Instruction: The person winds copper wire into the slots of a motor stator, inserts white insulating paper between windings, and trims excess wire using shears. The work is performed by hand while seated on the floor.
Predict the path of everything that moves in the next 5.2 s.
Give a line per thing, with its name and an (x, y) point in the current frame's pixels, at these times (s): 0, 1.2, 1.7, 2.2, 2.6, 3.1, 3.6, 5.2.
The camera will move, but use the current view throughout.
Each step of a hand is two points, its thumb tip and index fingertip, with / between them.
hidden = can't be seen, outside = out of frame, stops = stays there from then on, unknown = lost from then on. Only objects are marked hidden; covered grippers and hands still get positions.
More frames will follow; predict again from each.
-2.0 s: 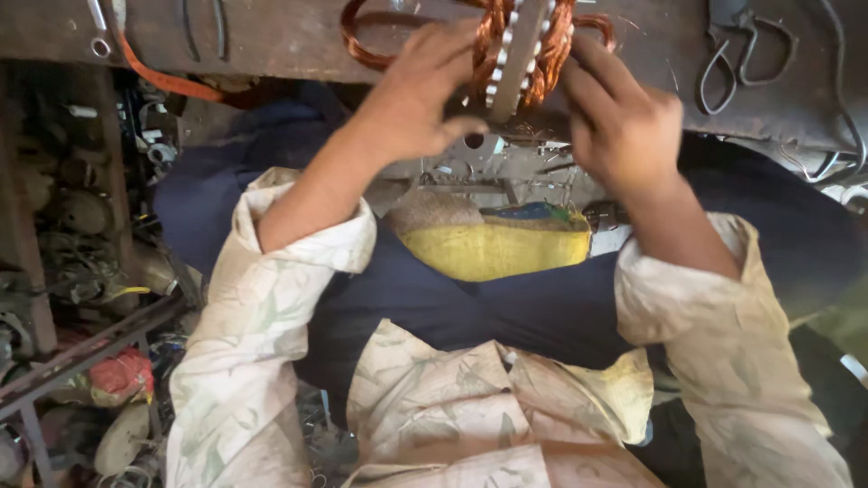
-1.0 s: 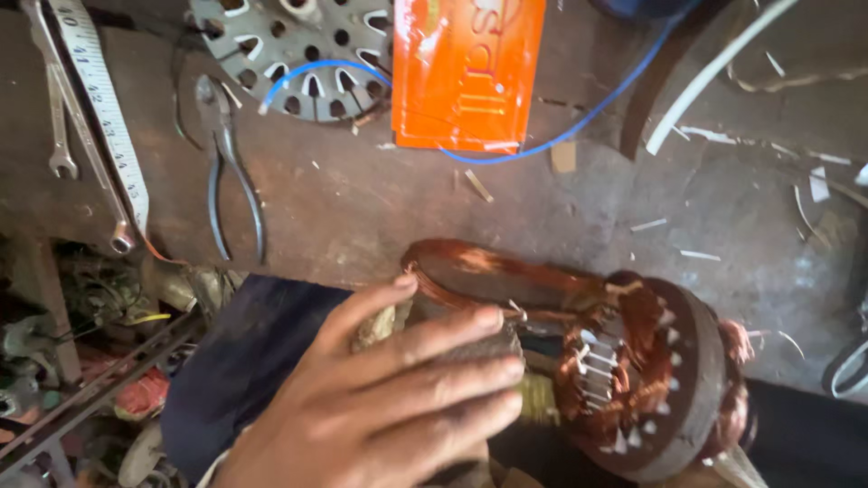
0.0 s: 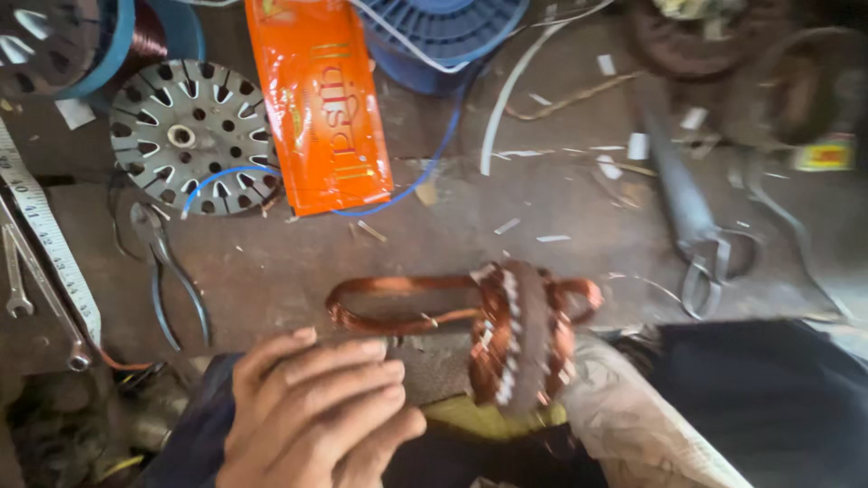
small white paper scrap: hidden (670, 432) (670, 366) (609, 296) (601, 246) (594, 198) (569, 202) (569, 202)
left hand: (419, 408)/(389, 394) outside (658, 396)/(656, 394) (576, 404)/(540, 353) unknown
right hand: (497, 321)/(489, 306) (637, 361)/(686, 326) (678, 355)/(693, 341) (649, 249)/(665, 237) (645, 130)/(635, 133) (604, 217)/(608, 183) (699, 280)/(750, 233) outside

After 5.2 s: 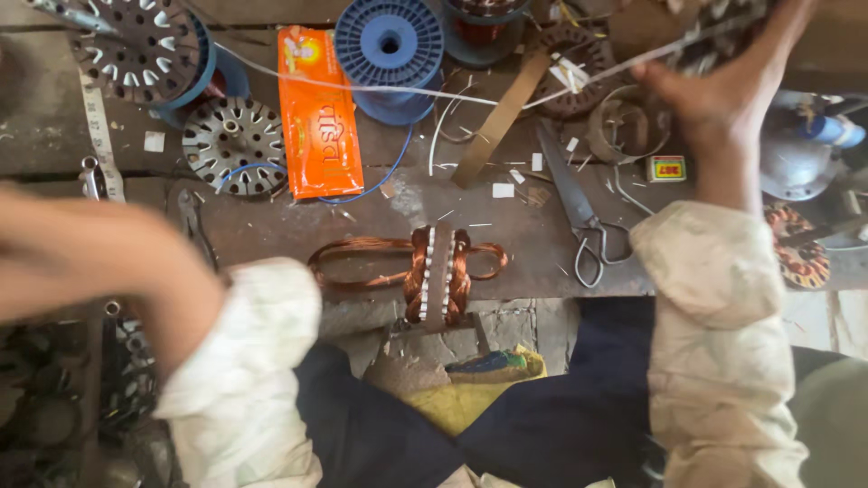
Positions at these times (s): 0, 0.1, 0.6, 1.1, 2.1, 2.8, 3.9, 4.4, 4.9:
silver slotted stator core: (719, 34) (722, 76) (713, 109) (716, 114) (721, 110) (718, 117) (674, 143) stops
left hand: (30, 110)/outside (318, 111)/(303, 107) (532, 89)/(571, 66) (567, 47)/(576, 45) (575, 56)/(558, 32) (571, 41)/(611, 15) (563, 54)/(584, 36) (555, 51)/(577, 32) (575, 67)/(597, 54)
right hand: (646, 79)/outside (644, 126)/(786, 35) (650, 156)/(756, 49) (646, 166)/(734, 52) (656, 159)/(746, 52) (651, 163)/(743, 62) (580, 52)/(588, 41) (591, 45)/(588, 48) (679, 77)/(696, 55)

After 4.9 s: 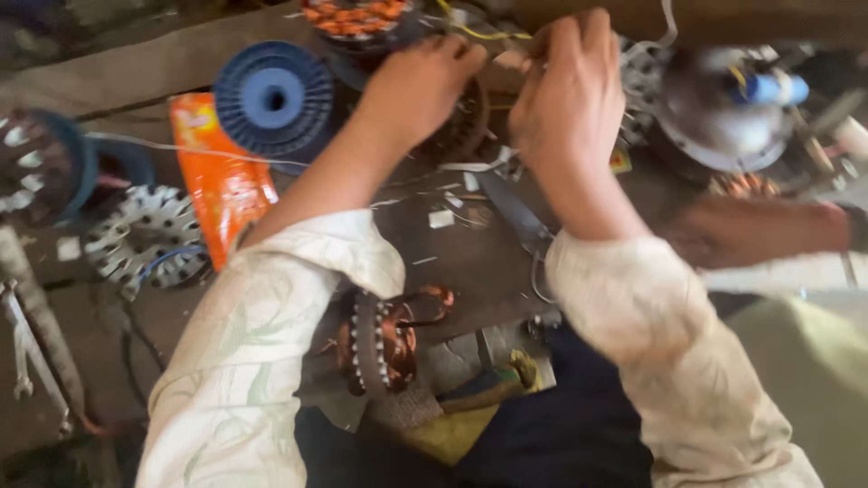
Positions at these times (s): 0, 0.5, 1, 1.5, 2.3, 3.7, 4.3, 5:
large metal shears: (533, 237) (533, 237) (533, 237) (529, 230) (542, 299) (490, 302) (621, 259) (492, 314)
white insulating paper strip: hidden (503, 202) (433, 263) (450, 200) (431, 216) (453, 226) (392, 212) (423, 214)
left hand: (453, 76)/(469, 59) (462, 159)/(477, 124) (440, 276)/(423, 234) (445, 213)/(433, 168) (430, 222)/(407, 182) (454, 235)/(437, 194) (402, 219)/(389, 194) (438, 226)/(398, 177)
right hand: (537, 69)/(541, 46) (513, 195)/(525, 191) (543, 257)/(553, 230) (554, 259)/(562, 208) (577, 319)/(533, 295) (491, 363)/(485, 313) (577, 295)/(580, 262) (508, 371)/(482, 308)

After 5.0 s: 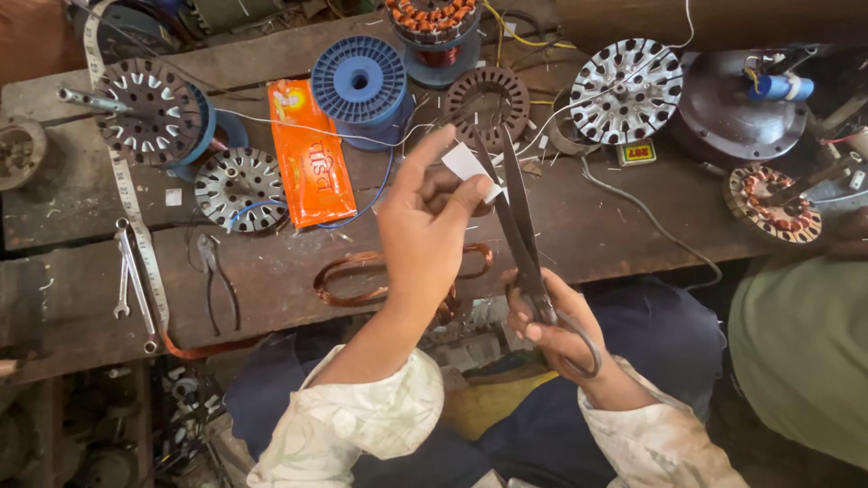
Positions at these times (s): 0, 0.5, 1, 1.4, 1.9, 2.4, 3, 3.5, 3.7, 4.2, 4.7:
white insulating paper strip: (471, 171) (471, 172) (468, 167) (466, 171) (466, 175) (476, 181) (493, 178) (498, 180) (499, 182) (484, 193) (478, 188)
left hand: (484, 183)/(451, 132) (470, 184)/(457, 134) (468, 174)/(447, 129) (467, 179)/(448, 135) (467, 180)/(448, 137) (478, 193)/(463, 150) (478, 195)/(470, 170) (485, 193)/(476, 172) (483, 195)/(477, 174) (485, 202)/(483, 181) (476, 197)/(472, 175)
right hand: (531, 336)/(508, 277) (527, 337)/(508, 280) (519, 335)/(503, 280) (516, 332)/(504, 280) (513, 333)/(502, 284) (523, 321)/(512, 272) (511, 340)/(502, 281) (509, 337)/(507, 282) (512, 339)/(507, 283) (510, 338)/(508, 290) (513, 346)/(504, 289)

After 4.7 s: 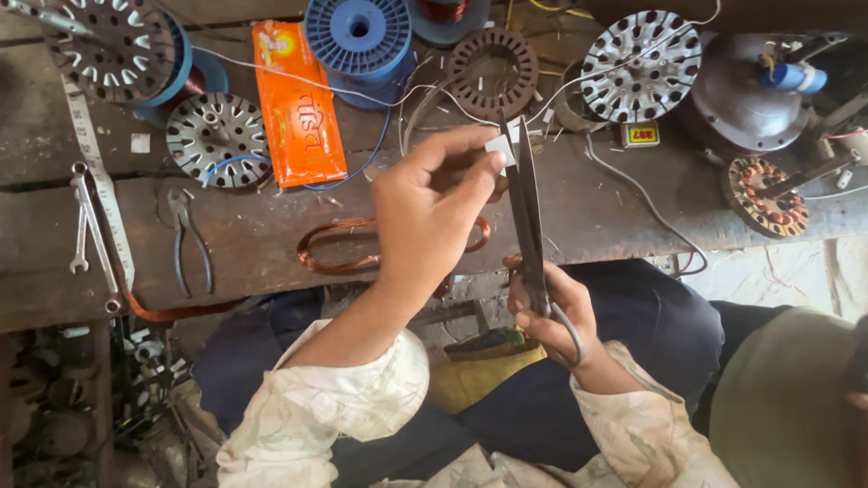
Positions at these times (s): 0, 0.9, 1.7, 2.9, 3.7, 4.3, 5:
copper-wound stator with loose coil loops: (441, 275) (441, 275) (441, 275) (441, 275) (413, 240) (406, 240) (406, 244)
large metal shears: (532, 258) (553, 240) (567, 239) stops
white insulating paper strip: (499, 150) (476, 149) (470, 196) (439, 267) hidden hidden hidden
left hand: (497, 160)/(494, 135) (478, 162)/(475, 117) (463, 200)/(461, 181) (266, 233)/(259, 227) (417, 321)/(395, 289) (414, 318)/(395, 292) (409, 326)/(395, 296)
right hand: (517, 322)/(510, 262) (531, 277)/(543, 230) (518, 228)/(532, 171) (445, 269)/(448, 259) (433, 278)/(432, 260) stops

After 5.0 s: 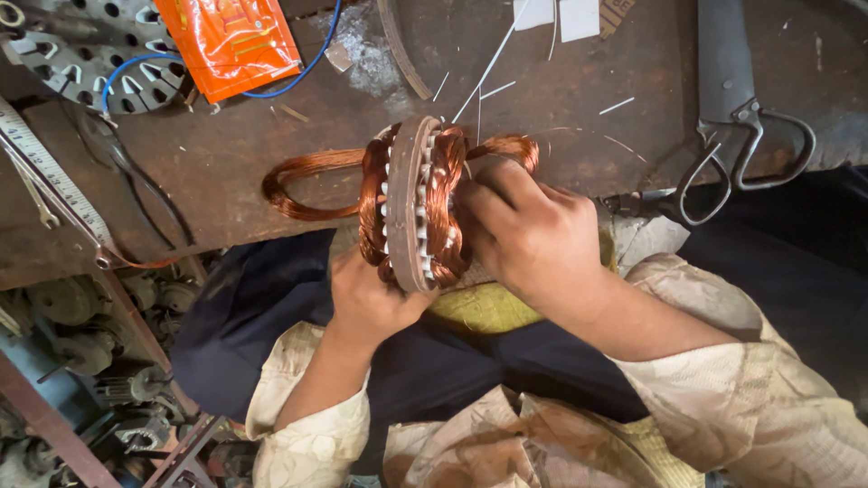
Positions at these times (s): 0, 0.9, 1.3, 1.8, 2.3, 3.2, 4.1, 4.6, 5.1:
copper-wound stator with loose coil loops: (414, 205) (415, 205) (417, 198) (443, 202) (456, 216) (468, 204) (461, 204) (452, 201) (461, 214)
left hand: (445, 269)/(422, 230) (445, 269)/(422, 239) (440, 261)/(415, 230) (414, 259)/(402, 236) (380, 184)/(391, 174) (422, 220)/(427, 187) (307, 265)/(331, 225) (298, 248)/(312, 224) (353, 225)/(325, 206)
right hand: (469, 218)/(466, 196) (517, 219)/(473, 196) (516, 215)/(467, 184) (442, 285)/(458, 223) (439, 287)/(480, 232) (444, 285)/(479, 224) (445, 290)/(484, 203) (440, 292)/(481, 230) (444, 294)/(485, 244)

